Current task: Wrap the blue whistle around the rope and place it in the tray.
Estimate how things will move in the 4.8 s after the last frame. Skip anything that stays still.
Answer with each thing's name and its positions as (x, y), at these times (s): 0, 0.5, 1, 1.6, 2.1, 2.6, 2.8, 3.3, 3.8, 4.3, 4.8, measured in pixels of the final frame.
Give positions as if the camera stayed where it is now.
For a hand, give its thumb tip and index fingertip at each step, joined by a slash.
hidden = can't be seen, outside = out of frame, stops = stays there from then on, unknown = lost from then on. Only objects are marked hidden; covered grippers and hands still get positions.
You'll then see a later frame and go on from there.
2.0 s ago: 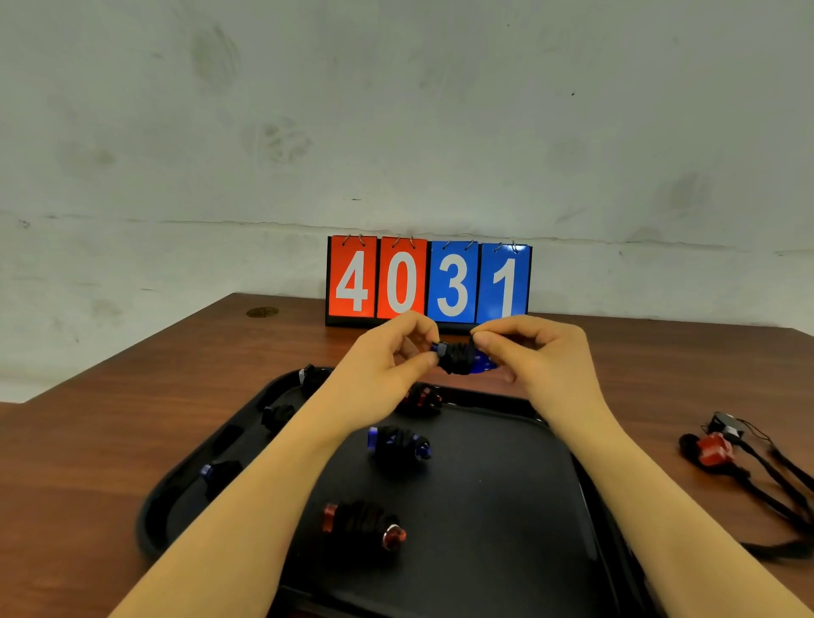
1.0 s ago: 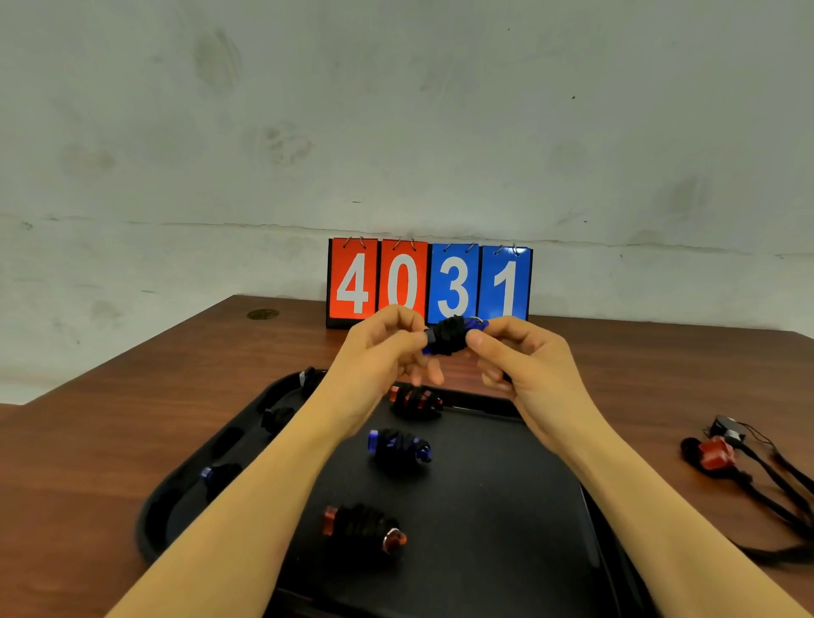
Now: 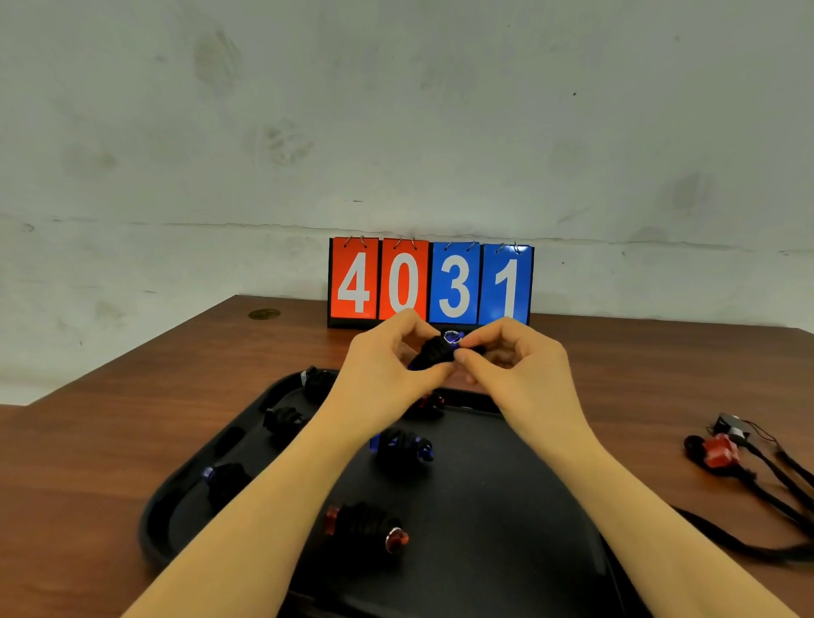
blue whistle with black cord: (440, 348) (446, 350) (448, 345) (445, 334) (441, 343) (451, 347) (449, 355) (442, 363) (431, 369) (434, 364) (440, 366)
left hand: (457, 363)/(443, 338) (469, 368)/(452, 341) (465, 362)/(464, 320) (453, 346)/(455, 307) (449, 344)/(469, 323) (443, 333)/(466, 334) (441, 338)/(465, 341) (448, 351)/(468, 346) (434, 348)/(447, 357) (438, 349)/(444, 337) (443, 353)/(448, 342)
right hand: (456, 352)/(457, 342) (463, 344)/(465, 336) (466, 342)/(469, 330) (470, 338)/(463, 326) (460, 340)/(452, 326) (462, 343)/(467, 324) (460, 352)/(451, 331) (453, 364)/(447, 351) (446, 366)/(439, 351) (449, 361)/(447, 342) (448, 364)/(452, 359)

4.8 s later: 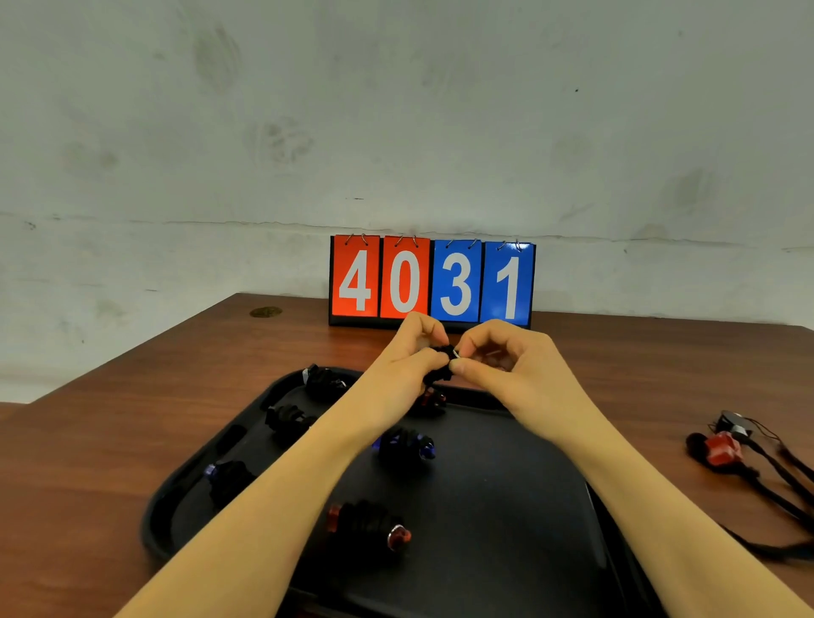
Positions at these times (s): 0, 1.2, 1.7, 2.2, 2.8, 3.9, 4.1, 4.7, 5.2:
blue whistle with black cord: (441, 363) (441, 357) (448, 354) (456, 357) (453, 351) (515, 411) (507, 405) (500, 406) (499, 405)
left hand: (445, 351)/(450, 340) (465, 363)/(464, 342) (472, 360)/(475, 339) (479, 362)/(479, 345) (468, 353)/(481, 328) (513, 416)/(514, 389) (505, 408)/(502, 383) (484, 407)/(487, 382) (490, 390)/(484, 369)
right hand: (449, 362)/(453, 356) (457, 343)/(451, 332) (463, 340)/(469, 341) (485, 320)/(489, 330) (474, 323)/(484, 335) (538, 400)/(531, 405) (531, 392)/(524, 397) (522, 413)/(512, 394) (518, 398)/(512, 382)

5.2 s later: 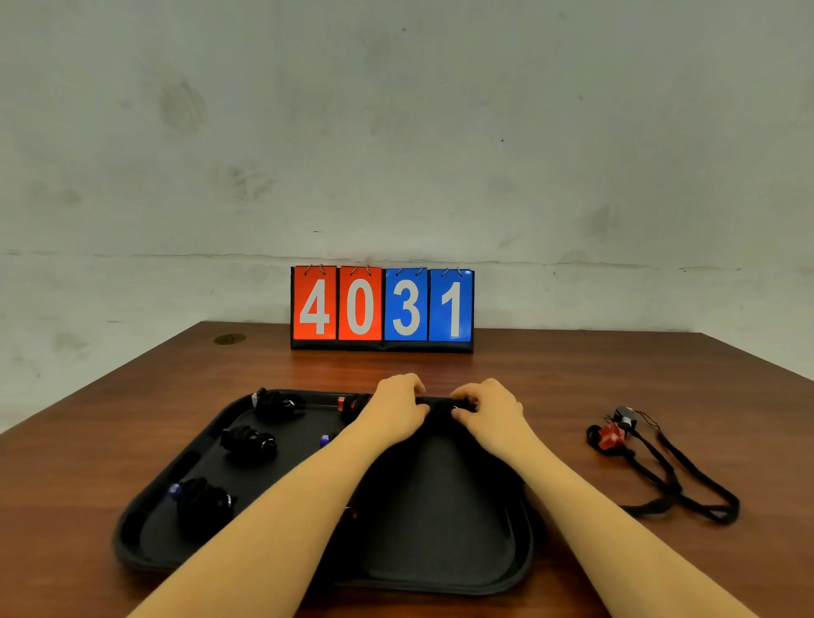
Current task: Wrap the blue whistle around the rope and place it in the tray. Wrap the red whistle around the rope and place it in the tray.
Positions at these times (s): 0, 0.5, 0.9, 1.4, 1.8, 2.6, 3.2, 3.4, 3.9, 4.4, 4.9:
red whistle with black cord: (610, 437) (610, 437) (609, 436) (593, 420) (522, 392) (411, 338) (395, 341) (390, 344) (396, 318) (395, 352) (420, 380)
left hand: (429, 399)/(424, 382) (483, 417)/(482, 403) (575, 428)/(575, 427) (575, 424)/(580, 415) (511, 394)/(512, 387) (401, 339)/(401, 330) (381, 341)/(382, 335) (373, 341)/(377, 337) (376, 336)/(384, 329) (388, 353)/(394, 339) (406, 376)/(406, 363)
right hand: (452, 405)/(449, 392) (532, 414)/(519, 411) (624, 436)/(603, 406) (595, 418)/(579, 406) (514, 396)/(503, 379) (414, 334)/(406, 328) (439, 329)/(426, 338) (455, 334)/(434, 333) (428, 343)/(432, 351) (393, 370)/(386, 364) (406, 353)/(402, 350)

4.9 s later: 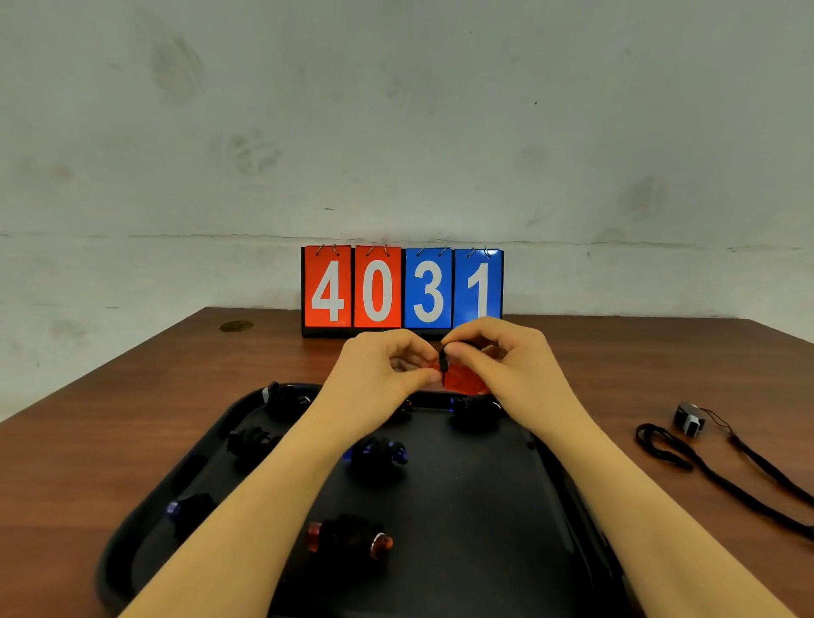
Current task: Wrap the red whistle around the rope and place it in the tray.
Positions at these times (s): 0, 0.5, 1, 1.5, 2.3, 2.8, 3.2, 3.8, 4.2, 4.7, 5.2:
red whistle with black cord: (460, 376) (477, 372) (446, 319) (432, 338) (476, 368) (429, 321) (412, 327) (440, 356) (458, 378) (456, 337) (427, 333)
left hand: (445, 371)/(447, 357) (448, 375)/(454, 356) (424, 335)/(422, 323) (414, 340)/(413, 334) (445, 371)/(453, 358) (407, 328)/(408, 320) (392, 328)/(391, 322) (416, 349)/(424, 337) (433, 369)/(444, 358) (427, 346)/(430, 333) (403, 331)/(404, 327)
right hand: (445, 344)/(440, 340) (463, 346)/(459, 340) (441, 346)/(437, 360) (450, 346)/(438, 348) (466, 331)/(463, 323) (434, 359)/(420, 366) (435, 356)/(419, 368) (450, 337)/(444, 328) (458, 341)/(449, 337) (451, 345)/(440, 357) (440, 353)/(421, 363)

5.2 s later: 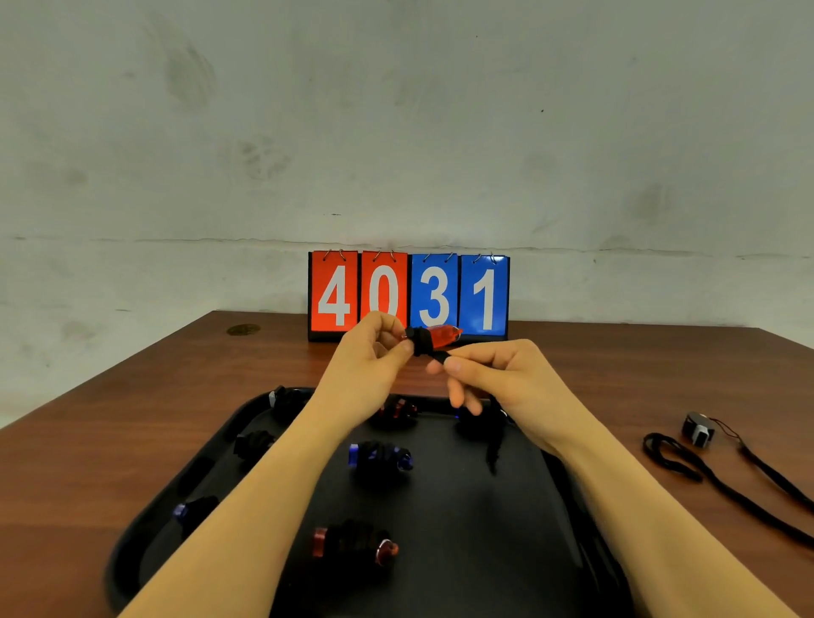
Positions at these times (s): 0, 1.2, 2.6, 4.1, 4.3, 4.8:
red whistle with black cord: (434, 339) (471, 370) (437, 350) (452, 355) (442, 336) (443, 344)
left hand: (409, 337)/(411, 332) (442, 370)/(448, 360) (415, 345)/(418, 335) (443, 362)/(444, 340) (431, 344)/(435, 308) (440, 346)/(448, 318)
right hand: (447, 359)/(428, 368) (471, 335)/(466, 335) (467, 342)/(455, 334) (470, 341)/(461, 336) (471, 340)/(457, 323) (462, 341)/(457, 325)

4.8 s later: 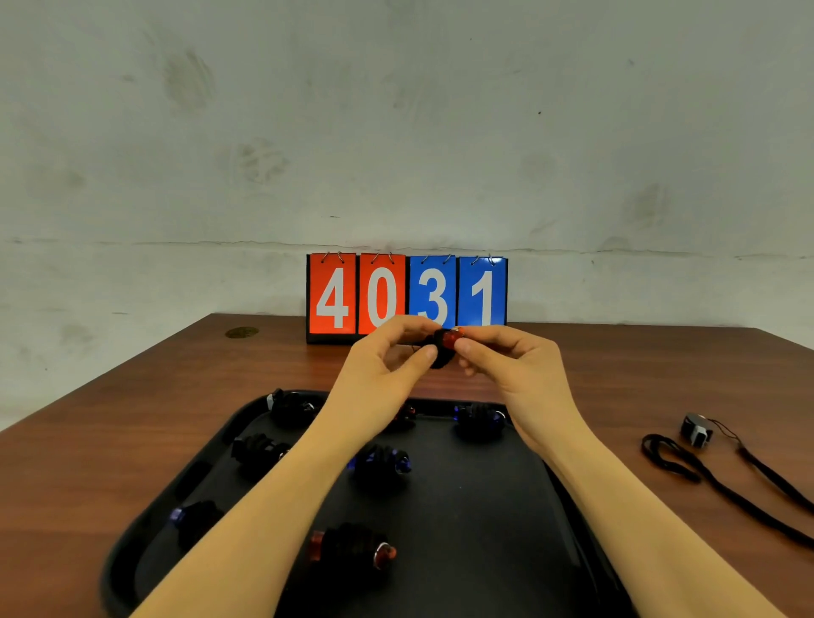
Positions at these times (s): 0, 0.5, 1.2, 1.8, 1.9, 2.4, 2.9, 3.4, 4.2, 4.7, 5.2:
red whistle with black cord: (440, 347) (436, 350) (435, 352) (437, 359) (439, 358) (423, 360) (437, 358) (439, 357) (439, 360) (427, 359) (429, 364)
left hand: (436, 348)/(445, 321) (452, 362)/(443, 333) (449, 364)/(448, 336) (446, 370)/(460, 344) (449, 367)/(460, 346) (446, 354)/(443, 346) (455, 364)/(451, 350) (459, 374)/(449, 336) (457, 368)/(450, 346) (446, 352)/(442, 348) (452, 362)/(443, 350)
right hand: (458, 343)/(454, 328) (450, 342)/(457, 340) (452, 345)/(456, 341) (458, 353)/(460, 350) (459, 352)/(463, 348) (448, 355)/(443, 351) (452, 358)/(455, 353) (451, 350)/(449, 350) (458, 354)/(456, 356) (450, 355)/(444, 356) (452, 362)/(451, 365)

